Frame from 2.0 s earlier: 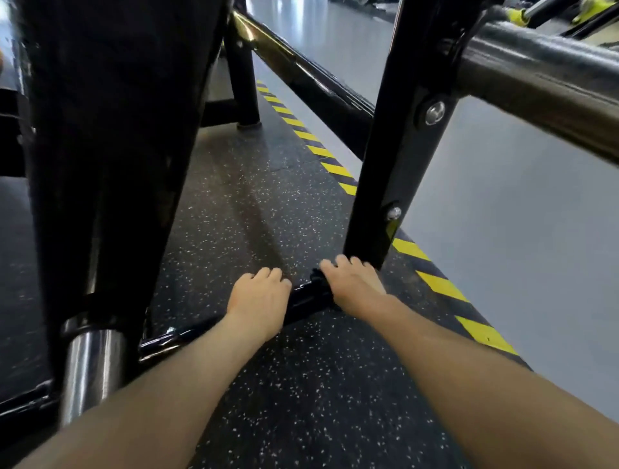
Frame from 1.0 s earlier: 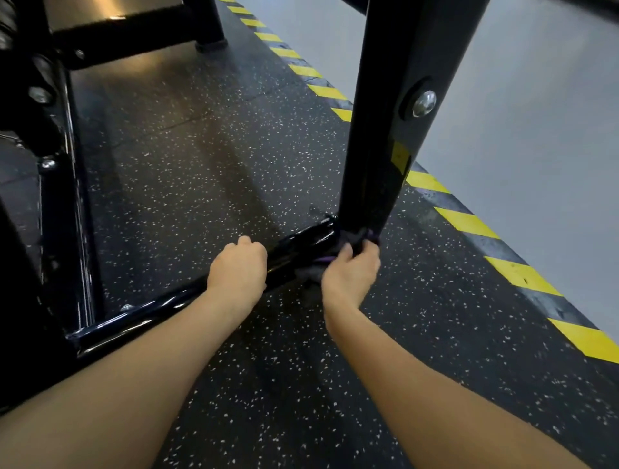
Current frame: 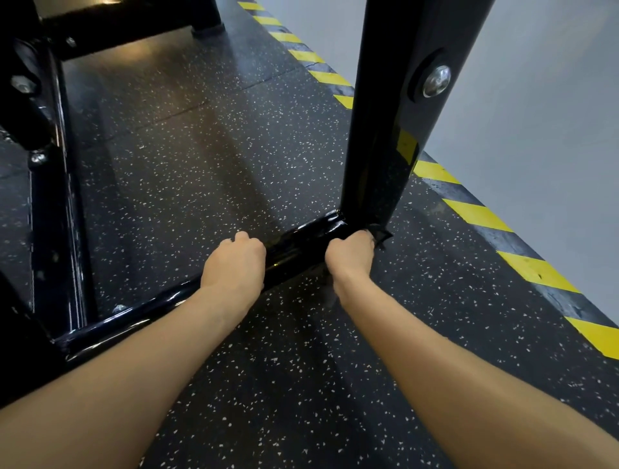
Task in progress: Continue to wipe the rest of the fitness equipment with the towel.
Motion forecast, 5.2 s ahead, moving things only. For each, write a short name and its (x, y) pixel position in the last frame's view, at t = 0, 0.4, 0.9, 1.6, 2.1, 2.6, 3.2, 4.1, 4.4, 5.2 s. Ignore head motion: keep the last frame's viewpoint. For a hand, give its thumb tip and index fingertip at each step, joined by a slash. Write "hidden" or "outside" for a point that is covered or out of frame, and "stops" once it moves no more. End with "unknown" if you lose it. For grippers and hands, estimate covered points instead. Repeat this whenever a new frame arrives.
dark grey towel: (369, 236) (372, 235) (349, 231) (348, 242) (375, 229) (309, 210) (369, 254) (302, 220) (351, 263) (154, 249)
left hand: (253, 276)/(251, 253) (258, 281)/(251, 253) (256, 280)/(252, 253) (254, 276)/(251, 249) (255, 274)/(253, 250) (251, 267)/(251, 244) (250, 272)/(250, 243) (251, 271)/(250, 241) (251, 273)/(250, 241) (104, 274)/(91, 252)
right hand: (339, 247)/(347, 238) (347, 248)/(351, 241) (326, 247)/(333, 236) (328, 254)/(328, 246) (367, 240)/(380, 222) (308, 216)/(305, 184) (375, 262)/(377, 241) (308, 241)/(293, 216) (361, 280)/(346, 263) (175, 245)/(144, 221)

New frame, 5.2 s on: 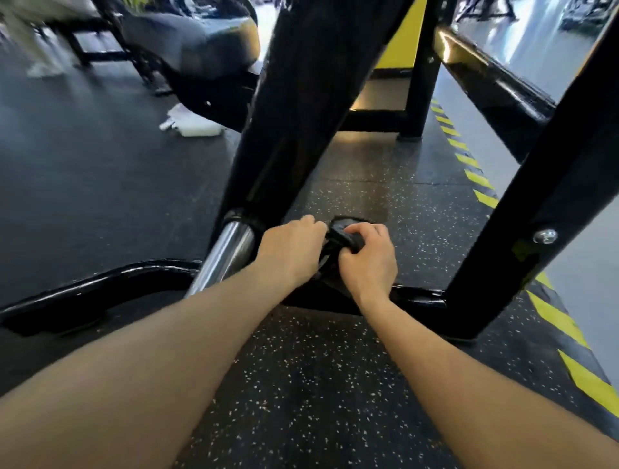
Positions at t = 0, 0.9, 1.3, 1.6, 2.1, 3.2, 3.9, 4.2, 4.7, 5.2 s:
dark grey towel: (340, 242) (104, 226) (64, 275) (82, 290) (115, 278) (159, 261) (183, 266) (214, 272) (211, 274) (214, 255)
left hand: (320, 240)/(320, 229) (65, 170)/(125, 208) (58, 275)/(72, 267) (63, 286)/(76, 277) (95, 272)/(106, 263) (154, 234)/(161, 229) (174, 280)/(192, 247) (207, 281)/(221, 260) (204, 284)/(219, 262) (206, 254)/(211, 245)
right hand: (348, 246)/(342, 228) (111, 221)/(109, 198) (45, 299)/(77, 263) (118, 287)/(133, 265) (166, 270)/(165, 260) (180, 264)/(187, 257) (204, 258)/(239, 260) (209, 269)/(246, 259) (206, 272)/(243, 260) (198, 274)/(240, 258)

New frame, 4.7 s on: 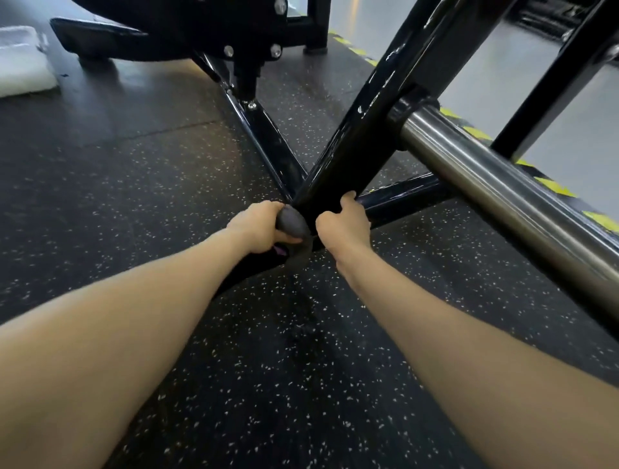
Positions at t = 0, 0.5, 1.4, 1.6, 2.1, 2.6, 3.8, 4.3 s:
dark grey towel: (293, 232) (277, 210) (282, 216) (287, 237) (280, 234) (282, 231) (285, 235) (294, 230)
left hand: (298, 244)/(289, 216) (273, 212)/(261, 203) (280, 213)/(274, 207) (281, 238)/(285, 196) (277, 242)/(279, 202) (278, 243)/(281, 201) (271, 256)/(274, 222) (279, 242)/(293, 215)
right hand: (328, 217)/(353, 187) (320, 224)/(349, 186) (318, 224)/(347, 187) (314, 206)/(343, 187) (327, 185)/(358, 181) (327, 186)/(365, 179) (326, 191)/(365, 180) (338, 194)/(369, 180)

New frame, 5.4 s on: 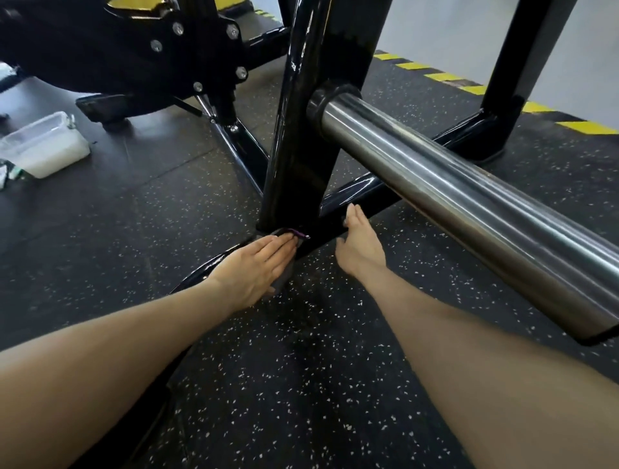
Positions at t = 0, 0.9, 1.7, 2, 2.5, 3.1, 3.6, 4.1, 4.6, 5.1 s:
dark grey towel: (285, 253) (316, 234) (275, 252) (280, 251) (257, 268) (269, 259) (260, 235) (260, 232) (216, 245) (264, 260)
left hand: (277, 281)/(298, 244) (307, 256)/(328, 229) (269, 270)/(273, 261) (277, 271)/(298, 246) (247, 272)/(256, 260) (253, 248)/(249, 228) (236, 229)/(240, 217) (237, 226)/(240, 217) (186, 231)/(175, 223) (257, 254)/(270, 252)
right hand: (345, 239)/(351, 201) (343, 252)/(350, 203) (340, 256)/(346, 205) (336, 257)/(345, 205) (332, 259)/(346, 207) (323, 254)/(345, 208) (322, 252)/(343, 207) (322, 256)/(341, 207) (269, 257)/(270, 242) (255, 249)/(255, 241)

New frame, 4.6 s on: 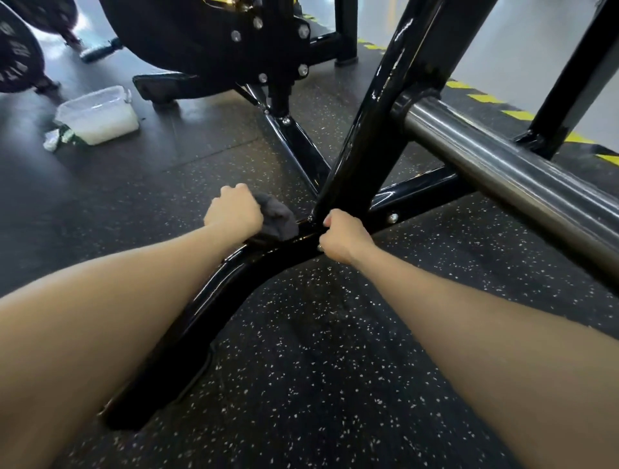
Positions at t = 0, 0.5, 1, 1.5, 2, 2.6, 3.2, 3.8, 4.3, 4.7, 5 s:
dark grey towel: (274, 220) (325, 237) (384, 225) (332, 241) (295, 217) (266, 222) (348, 243) (279, 229) (174, 224) outside hidden
left hand: (251, 204)/(240, 196) (321, 230)/(332, 230) (275, 235)/(276, 222) (259, 244)/(262, 227) (249, 243)/(250, 227) (247, 249)/(242, 238) (244, 244)/(244, 230) (224, 251)/(227, 234) (96, 277)/(106, 263) outside unknown
right hand: (323, 237)/(324, 225) (318, 226)/(317, 220) (374, 233)/(398, 212) (330, 243)/(338, 226) (302, 234)/(292, 213) (279, 219)/(257, 222) (358, 245)/(342, 226) (295, 229)/(283, 220) (179, 222)/(172, 198) outside unknown

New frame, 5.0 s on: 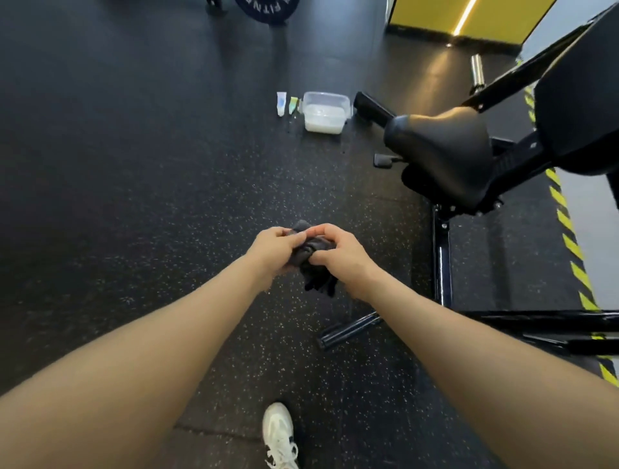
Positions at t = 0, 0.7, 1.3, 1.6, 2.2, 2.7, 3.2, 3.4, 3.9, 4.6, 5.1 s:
dark grey towel: (311, 256) (218, 76) outside outside outside outside outside outside outside (349, 9) (354, 89)
left hand: (302, 234)/(303, 236) (210, 36)/(214, 40) outside outside outside outside outside outside outside (351, 0)/(357, 21) (363, 87)/(362, 91)
right hand: (313, 260)/(302, 238) (240, 57)/(236, 52) outside outside outside outside outside outside outside (336, 4)/(341, 18) (344, 91)/(345, 93)

